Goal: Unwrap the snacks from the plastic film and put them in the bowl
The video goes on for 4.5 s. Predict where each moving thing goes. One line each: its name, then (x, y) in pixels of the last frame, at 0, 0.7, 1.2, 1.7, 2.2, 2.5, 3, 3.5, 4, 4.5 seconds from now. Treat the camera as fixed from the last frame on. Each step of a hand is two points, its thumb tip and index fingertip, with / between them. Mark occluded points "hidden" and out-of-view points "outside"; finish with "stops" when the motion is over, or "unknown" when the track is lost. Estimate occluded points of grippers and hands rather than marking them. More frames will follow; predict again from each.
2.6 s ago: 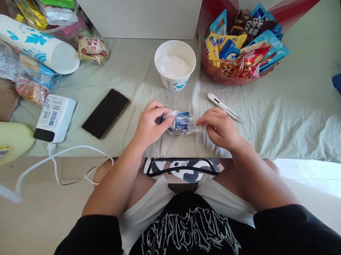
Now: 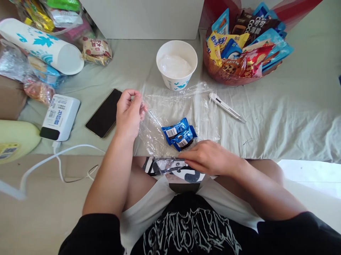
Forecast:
clear plastic film: (178, 124) (178, 132) (166, 132) (166, 128) (166, 128) (161, 133) (172, 130) (182, 127) (184, 121) (182, 123)
bunch of small blue snack packets: (180, 135) (178, 135) (222, 121) (256, 13) (242, 26) (250, 24) stops
left hand: (144, 90)/(140, 97) (169, 117)/(160, 119) (157, 102)/(152, 104) (162, 102)/(158, 106) (162, 103)/(158, 108) (166, 106)/(159, 109) (154, 95)/(152, 99) (148, 89)/(148, 94) (161, 102)/(157, 89) (141, 88)/(133, 81)
right hand: (184, 160)/(183, 160) (185, 138)/(174, 126) (203, 130)/(221, 109) (248, 29)/(268, 15) (250, 18)/(253, 20) (198, 100)/(201, 71) (208, 108)/(208, 117) (225, 104)/(229, 96) (245, 97)/(239, 99) (242, 98)/(236, 99)

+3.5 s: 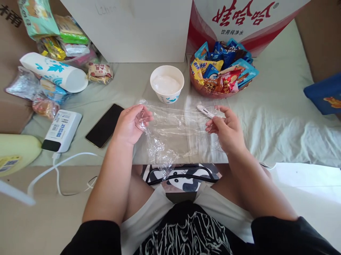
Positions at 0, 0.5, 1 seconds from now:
left hand: (144, 105)/(144, 109) (155, 115)/(152, 104) (138, 105)/(131, 100)
right hand: (210, 115)/(214, 108) (224, 109)/(220, 111) (222, 111)/(218, 111)

